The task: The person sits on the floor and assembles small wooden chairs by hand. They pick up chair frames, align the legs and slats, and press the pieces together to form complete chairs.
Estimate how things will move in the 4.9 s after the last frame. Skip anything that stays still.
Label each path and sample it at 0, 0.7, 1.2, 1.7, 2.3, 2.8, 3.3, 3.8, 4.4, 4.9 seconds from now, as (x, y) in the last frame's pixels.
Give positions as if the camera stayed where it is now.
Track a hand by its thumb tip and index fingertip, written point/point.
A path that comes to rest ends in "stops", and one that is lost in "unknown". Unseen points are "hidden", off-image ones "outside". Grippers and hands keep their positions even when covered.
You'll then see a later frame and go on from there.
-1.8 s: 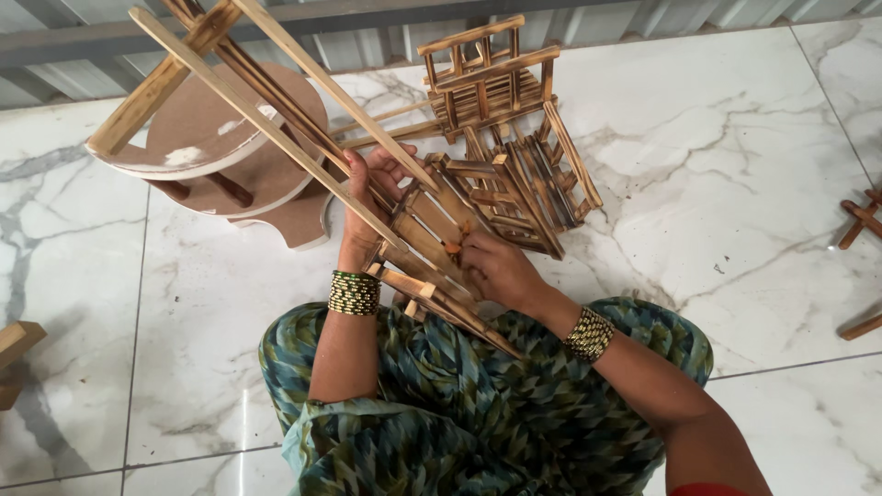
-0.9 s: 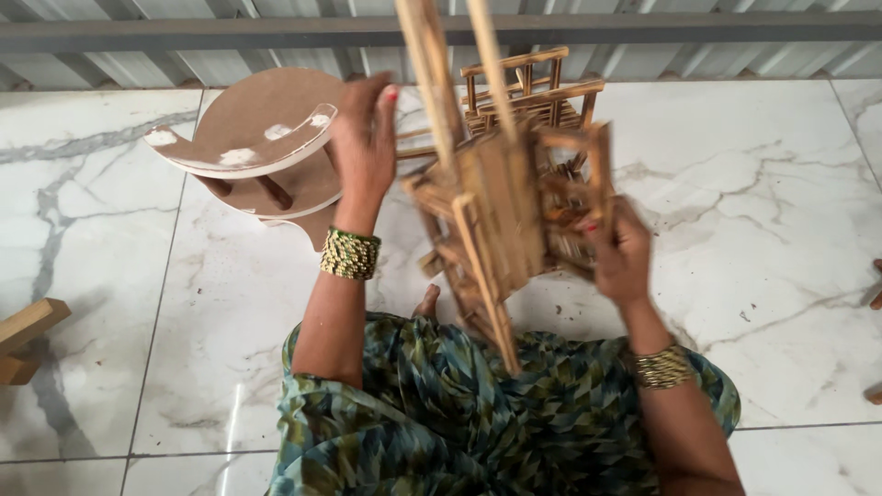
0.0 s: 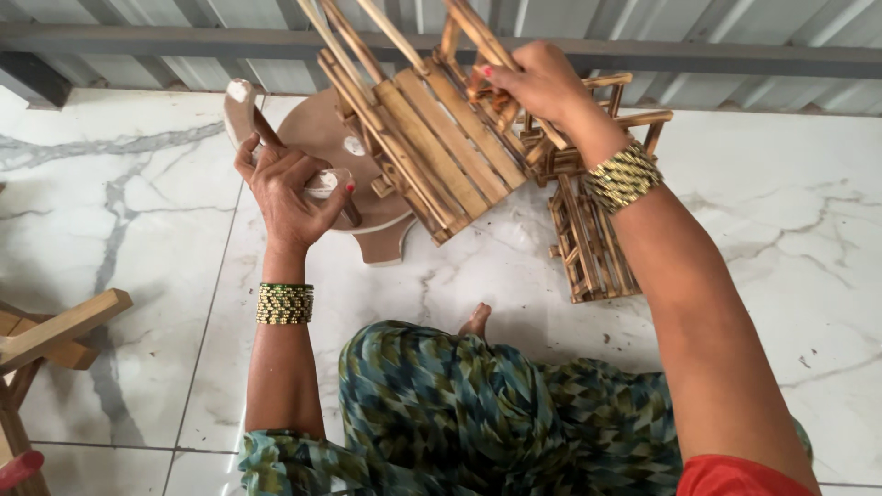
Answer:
wooden cart-like frame with wide slats: (444, 145) (386, 157) stops
wooden cart-like frame with narrow slats: (579, 141) (579, 141) (579, 141) (606, 138) (737, 98) (700, 188) (617, 234) (592, 226) (598, 264) (601, 281)
small orange rag: (480, 83) (582, 96) (652, 104) hidden hidden hidden (584, 238) (551, 310) (636, 91) (651, 83)
round brown stand with curved top piece: (328, 168) (338, 185) stops
left hand: (348, 182)/(328, 176) (298, 163)/(288, 152) (515, 239)/(516, 226) (505, 224)/(508, 219) (518, 234)/(516, 225) (620, 187)/(598, 173) (548, 207)/(540, 164) (544, 198)/(538, 166) (566, 229)/(565, 198) (573, 241)/(569, 212)
right hand: (487, 71)/(496, 86) (418, 66)/(443, 93) (680, 90)/(674, 83) (581, 134)/(578, 122) (708, 113)/(716, 91) (673, 201)/(694, 196) (573, 277)/(569, 254) (556, 328)/(546, 319) (659, 100)/(646, 81) (657, 116)/(655, 111)

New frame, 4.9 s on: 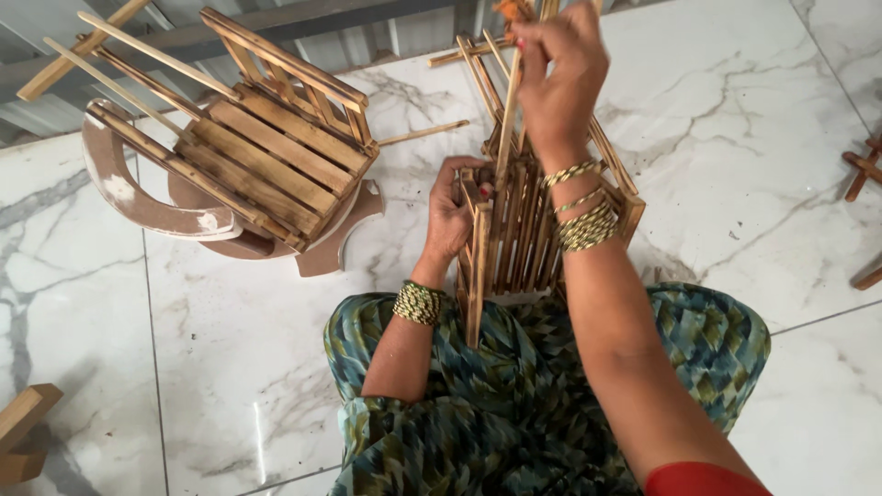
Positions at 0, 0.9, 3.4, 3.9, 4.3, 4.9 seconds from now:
wooden cart-like frame with narrow slats: (526, 227) (514, 201) (521, 210) (499, 188) (505, 179) (501, 145)
small orange rag: (513, 11) outside hidden hidden hidden hidden
left hand: (492, 194)/(479, 165) (480, 180)/(470, 167) (480, 193)/(471, 183) (449, 155)/(442, 148) (458, 136)/(452, 129) (450, 104)/(442, 97)
right hand: (529, 45)/(525, 40) outside unknown

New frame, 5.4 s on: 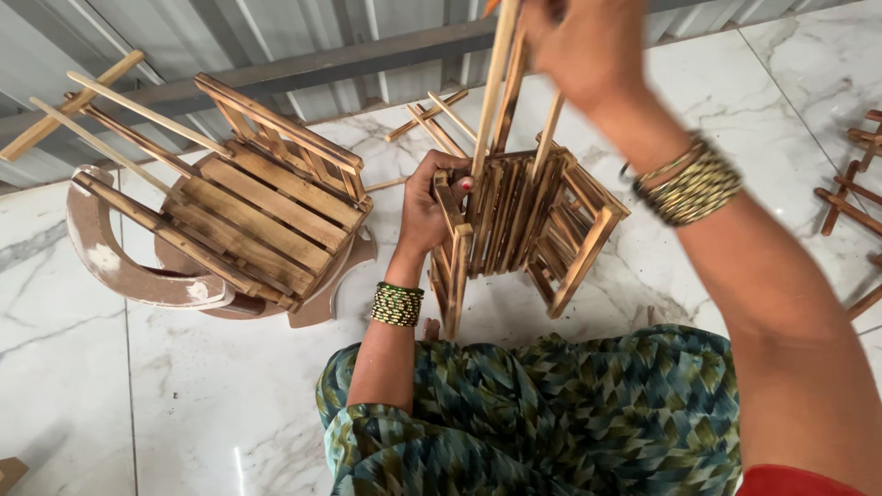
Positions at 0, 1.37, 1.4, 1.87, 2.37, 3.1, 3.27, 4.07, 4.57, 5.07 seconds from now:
wooden cart-like frame with narrow slats: (507, 214) (491, 205) (490, 206) (476, 215) (495, 250) (510, 246) (510, 240) (507, 239) stops
small orange rag: (492, 8) (474, 221) (469, 214) (472, 264) (479, 195) hidden hidden (522, 39) (537, 113) (543, 45)
left hand: (474, 177)/(465, 168) (440, 197)/(429, 190) (437, 197)/(426, 190) (422, 196)/(411, 191) (458, 210)/(447, 200) (477, 219)/(466, 207) (476, 218)/(467, 206) stops
right hand: (529, 5)/(529, 16) (468, 248)/(457, 223) (465, 250)/(456, 225) (474, 270)/(466, 260) (481, 231)/(471, 212) (538, 37)/(538, 24) (540, 61)/(528, 39) (527, 73)/(525, 78) (546, 127)/(542, 101) (545, 68)/(538, 75)

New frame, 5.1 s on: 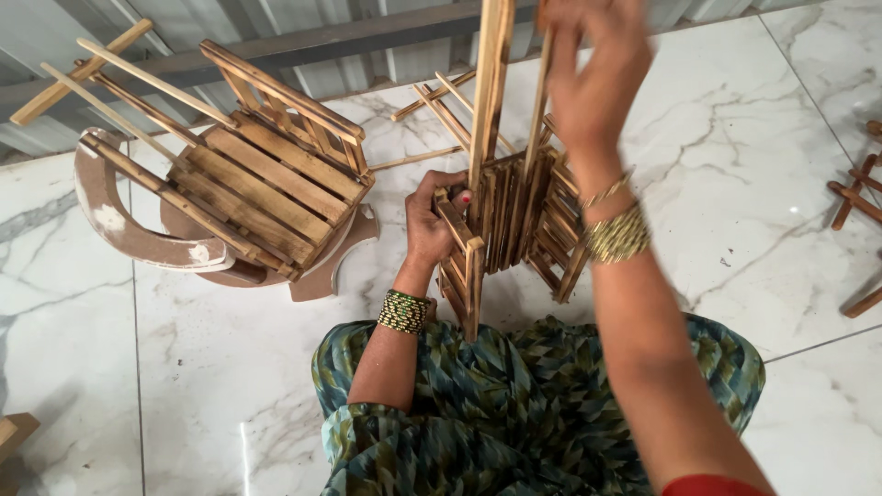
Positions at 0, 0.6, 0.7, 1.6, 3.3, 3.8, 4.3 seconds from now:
wooden cart-like frame with narrow slats: (506, 211) (508, 218) (504, 214) (484, 214) (511, 217) (505, 216) (506, 209)
small orange rag: (546, 14) hidden hidden (505, 72) hidden hidden hidden
left hand: (470, 191)/(461, 181) (471, 194)/(461, 183) (469, 192)/(459, 181) (448, 191)/(437, 180) (478, 207)/(469, 194) (475, 208)/(465, 193) (472, 204)/(462, 190)
right hand: (547, 39)/(540, 46) (568, 9)/(567, 13) outside/(566, 14) (511, 112)/(497, 95) unknown

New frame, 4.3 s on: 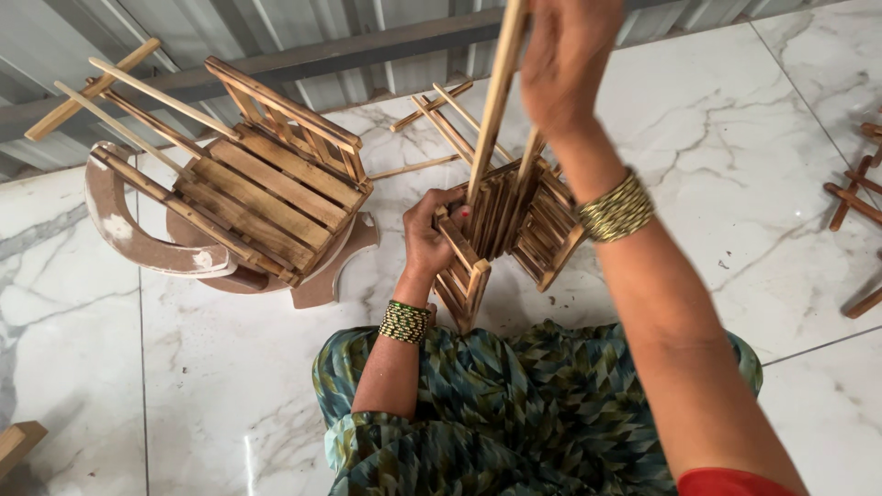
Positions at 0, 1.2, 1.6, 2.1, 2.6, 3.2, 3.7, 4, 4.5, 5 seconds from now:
wooden cart-like frame with narrow slats: (502, 214) (508, 217) (490, 212) (477, 192) (463, 192) (506, 219) (485, 207) (501, 215) (482, 195) (484, 197)
small orange rag: hidden (472, 172) (473, 202) (474, 241) (471, 244) (535, 175) (482, 151) (521, 183) (502, 171) (477, 156)
left hand: (469, 209)/(458, 195) (456, 207)/(443, 170) (456, 200)/(435, 165) (439, 189)/(424, 166) (411, 182)/(404, 169) (469, 204)/(457, 183) (445, 191)/(432, 174) (466, 200)/(454, 180) (441, 192)/(422, 175) (449, 199)/(425, 181)
right hand: (535, 9)/(512, 9) (462, 213)/(451, 195) (444, 210)/(421, 200) (471, 215)/(457, 212) (453, 264)/(444, 246) (507, 204)/(504, 183) (487, 164)/(484, 151) (517, 209)/(510, 200) (517, 147)/(511, 132) (480, 165)/(471, 157)

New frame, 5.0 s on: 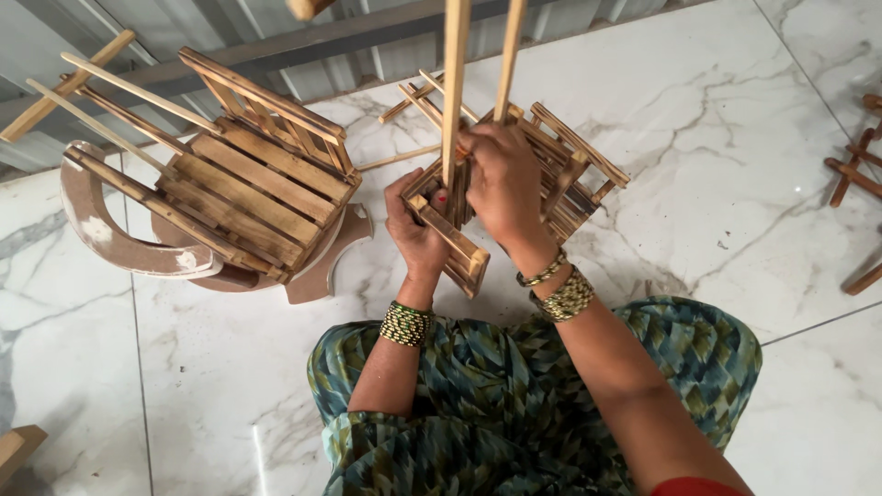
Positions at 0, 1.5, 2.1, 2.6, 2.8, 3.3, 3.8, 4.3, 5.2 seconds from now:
wooden cart-like frame with narrow slats: (475, 186) (449, 183) (463, 202) (450, 219) (464, 224) (462, 221) (445, 227) (443, 212) (490, 195)
small orange rag: (466, 145) (561, 170) (529, 186) (525, 193) (524, 167) (543, 198) (561, 226) (539, 225) hidden
left hand: (439, 189)/(414, 172) (407, 177)/(389, 164) (403, 178)/(402, 167) (394, 179)/(396, 171) (402, 182)/(406, 173) (398, 177)/(402, 170) (389, 173)/(399, 166) (379, 169)/(386, 161) (397, 187)/(407, 176)
right hand: (469, 153)/(459, 145) (548, 158)/(537, 154) (544, 181)/(538, 174) (533, 191)/(520, 186) (535, 183)/(518, 180) (538, 221)/(531, 216) (569, 213)/(559, 208) (556, 230)/(546, 217) (598, 201)/(595, 194)

